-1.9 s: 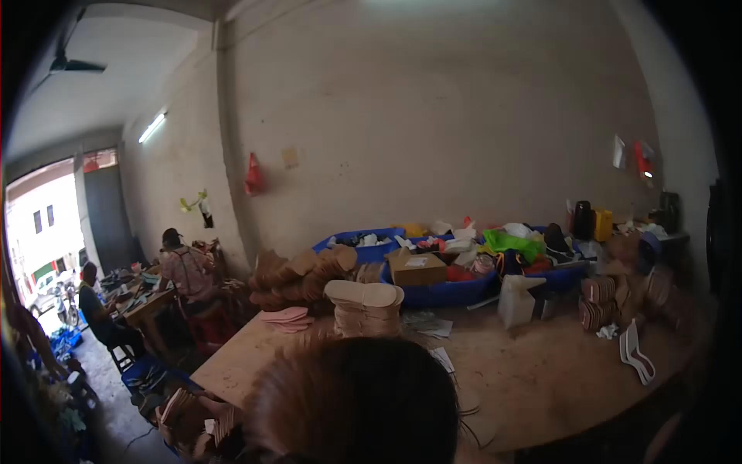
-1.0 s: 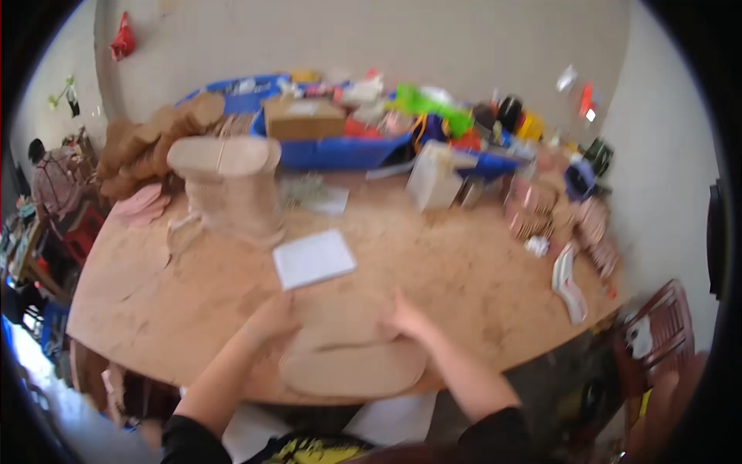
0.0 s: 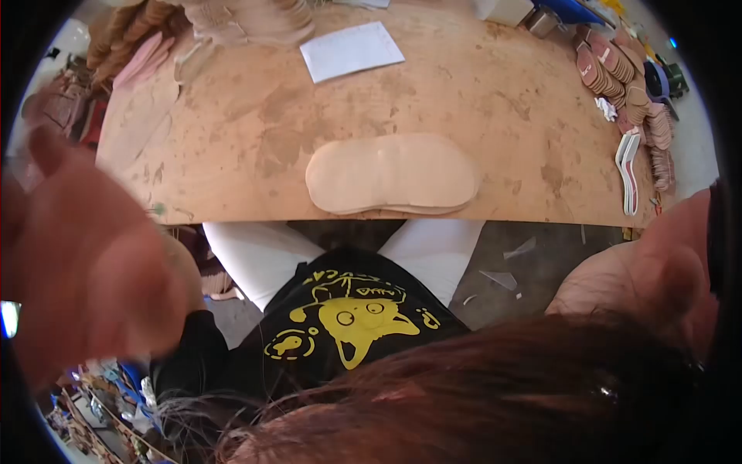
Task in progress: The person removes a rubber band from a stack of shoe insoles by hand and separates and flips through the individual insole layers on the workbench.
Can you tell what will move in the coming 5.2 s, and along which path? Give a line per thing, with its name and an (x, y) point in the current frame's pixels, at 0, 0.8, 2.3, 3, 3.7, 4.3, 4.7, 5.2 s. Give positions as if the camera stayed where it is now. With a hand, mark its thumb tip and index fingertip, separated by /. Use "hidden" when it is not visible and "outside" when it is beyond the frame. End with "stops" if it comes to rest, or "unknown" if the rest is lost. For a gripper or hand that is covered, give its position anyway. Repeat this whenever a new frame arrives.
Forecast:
small stack of beige insoles: (392, 172) hidden (412, 176) (440, 218) outside (455, 18) stops
left hand: (244, 156)/(111, 23) (346, 121)/(347, 67) (371, 188)/(368, 139) (426, 229)/(412, 199) (317, 182)/(309, 162) (317, 182)/(313, 170) (317, 188)/(314, 180) (317, 186)/(314, 178)
right hand: (572, 167)/(645, 80) (505, 194)/(526, 138) (474, 199)/(473, 206) (446, 234)/(444, 211) outside outside outside outside

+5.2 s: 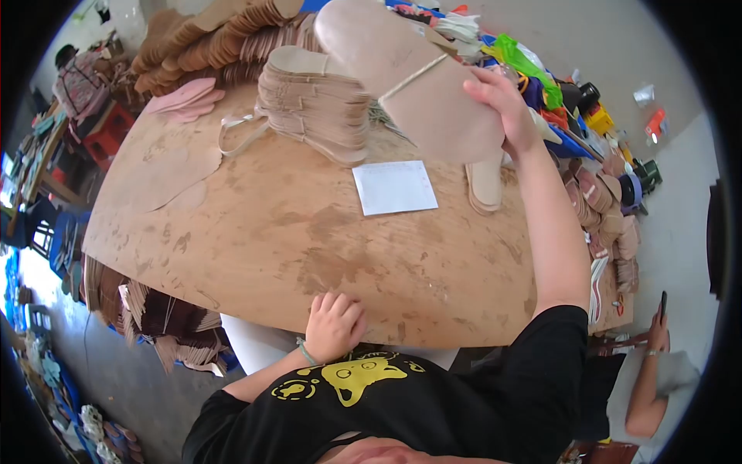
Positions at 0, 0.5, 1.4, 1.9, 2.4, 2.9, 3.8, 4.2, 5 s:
beige insole stack marked 779: (412, 79) (437, 309) (410, 317) (366, 317) (321, 313) (247, 297) (397, 279) (455, 299) (389, 316)
plain beige insole stack: hidden hidden hidden hidden hidden hidden (348, 257) (355, 287) (291, 265)
rubber band: (413, 77) (440, 318) (414, 332) (394, 359) (362, 374) hidden hidden hidden hidden
left hand: (361, 315)/(361, 309) (383, 326)/(384, 295) (412, 307)/(407, 294) (353, 305)/(367, 290) (289, 303)/(311, 284) (216, 286)/(244, 268) (379, 278)/(369, 258) (363, 275)/(356, 257) (378, 304)/(379, 284)
right hand: (467, 83)/(444, 76) (468, 298)/(441, 277) (418, 341)/(426, 337) (417, 375)/(432, 374) (381, 388)/(403, 390) (405, 384)/(414, 383) (406, 291)/(408, 267) (472, 303)/(463, 293) (406, 346)/(403, 320)

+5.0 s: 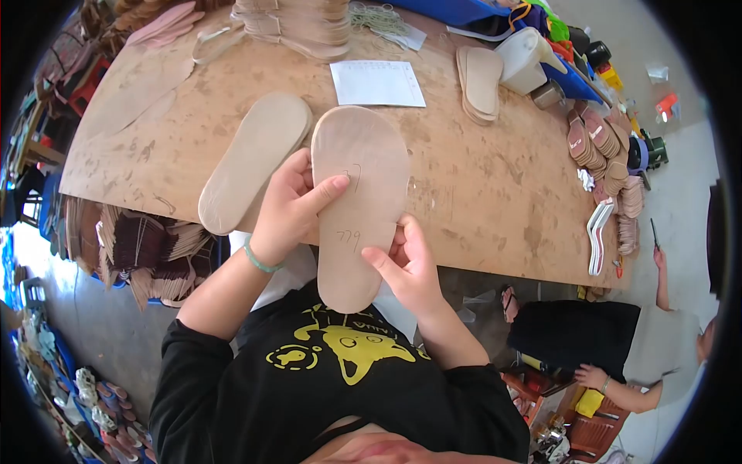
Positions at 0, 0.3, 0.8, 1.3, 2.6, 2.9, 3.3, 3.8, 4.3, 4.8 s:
beige insole stack marked 779: (357, 203) (365, 189) (372, 224) (370, 220) (385, 220) stops
left hand: (340, 177)/(344, 159) (339, 192)/(343, 204) (369, 212)/(370, 203) (367, 198)/(370, 198) (380, 205)/(382, 203) (382, 205)/(382, 204) (383, 211)/(387, 207) (388, 217)/(395, 205) (385, 217)/(390, 210) (386, 220)/(393, 214)
right hand: (377, 242)/(376, 209) (375, 230)/(412, 183) (366, 230)/(388, 178) (380, 211)/(385, 175) (389, 219)/(396, 213) (393, 216)/(396, 213) (392, 219)/(399, 212) (405, 216)/(410, 215) stops

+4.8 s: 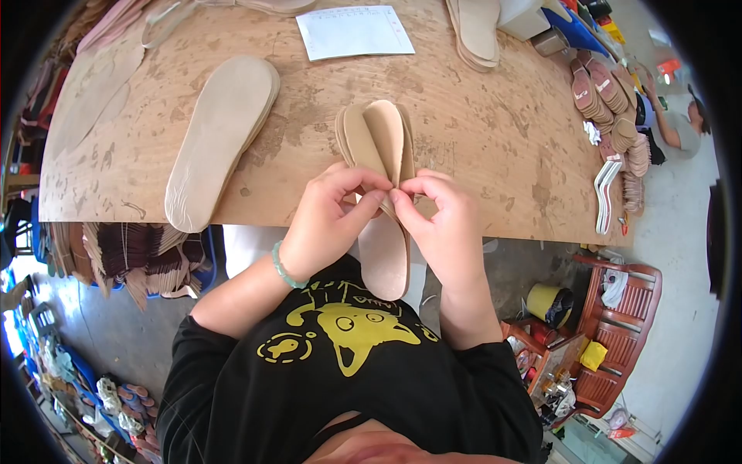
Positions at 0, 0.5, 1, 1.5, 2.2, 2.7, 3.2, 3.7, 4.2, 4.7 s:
beige insole stack marked 779: (380, 193) (381, 192) (379, 190) (377, 189) (368, 190) (365, 190) (363, 190) (366, 195) (368, 196) (414, 181)
left hand: (378, 196)/(386, 186) (377, 196)/(387, 180) (378, 195)/(382, 182) (382, 201)/(381, 187) (372, 204)/(370, 191) (368, 204)/(368, 196) (365, 205)/(363, 196) (348, 204)/(348, 198) (366, 215)/(360, 206) (402, 254)/(388, 177)
right hand: (397, 194)/(407, 189) (405, 190)/(408, 186) (395, 192)/(405, 188) (403, 196)/(403, 189) (389, 201)/(390, 198) (390, 204)/(391, 200) (383, 204)/(393, 199) (390, 196)/(397, 199) (382, 190)/(394, 157) (376, 191)/(396, 207)

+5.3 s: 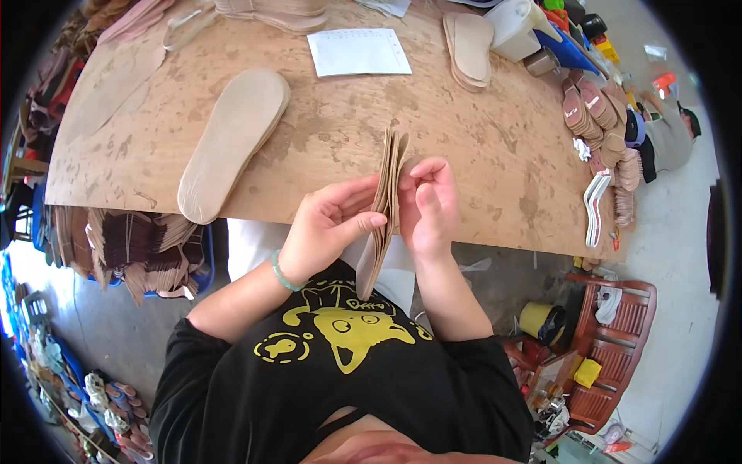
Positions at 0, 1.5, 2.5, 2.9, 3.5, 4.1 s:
beige insole stack marked 779: (384, 209) (380, 205) (387, 207) (380, 212) (403, 216) (449, 206)
beige insoles with black handwriting: hidden hidden hidden hidden (263, 160) (225, 118)
left hand: (379, 223)/(380, 175) (379, 225)/(382, 189) (365, 209)/(367, 191) (353, 206)/(366, 178) (239, 153)/(228, 83) (273, 167)/(255, 114)
right hand: (419, 190)/(418, 170) (388, 226)/(428, 142) (406, 205)/(434, 142) (417, 195)/(421, 161) (480, 202)/(480, 193) (502, 223)/(488, 204)

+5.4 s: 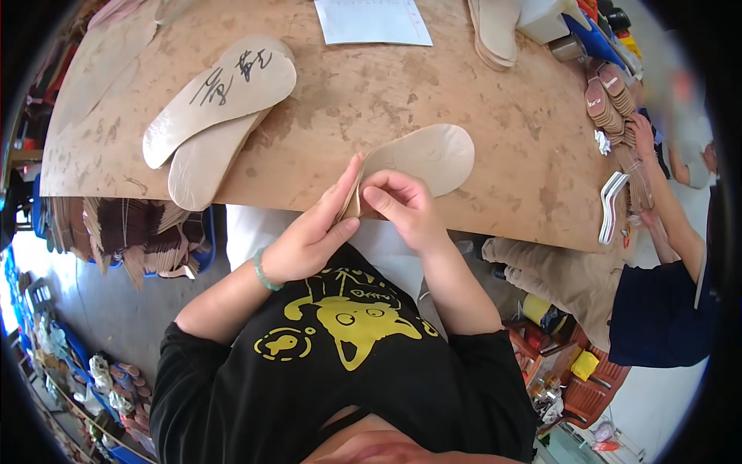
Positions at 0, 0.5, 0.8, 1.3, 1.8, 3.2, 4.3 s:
beige insole stack marked 779: (406, 168) (430, 170) (436, 171) (429, 165) (421, 163) (407, 161) (409, 158)
left hand: (353, 225)/(357, 160) (355, 225)/(359, 163) (361, 226)/(364, 163) (358, 223)/(359, 158) (360, 226)/(362, 156) (346, 206)/(354, 156) (345, 199)/(351, 170)
right hand: (371, 192)/(361, 193) (373, 176)/(363, 187) (380, 173)/(370, 190) (375, 169)/(362, 183) (378, 169)/(370, 188) (359, 185)/(353, 194) (362, 179)/(354, 188)

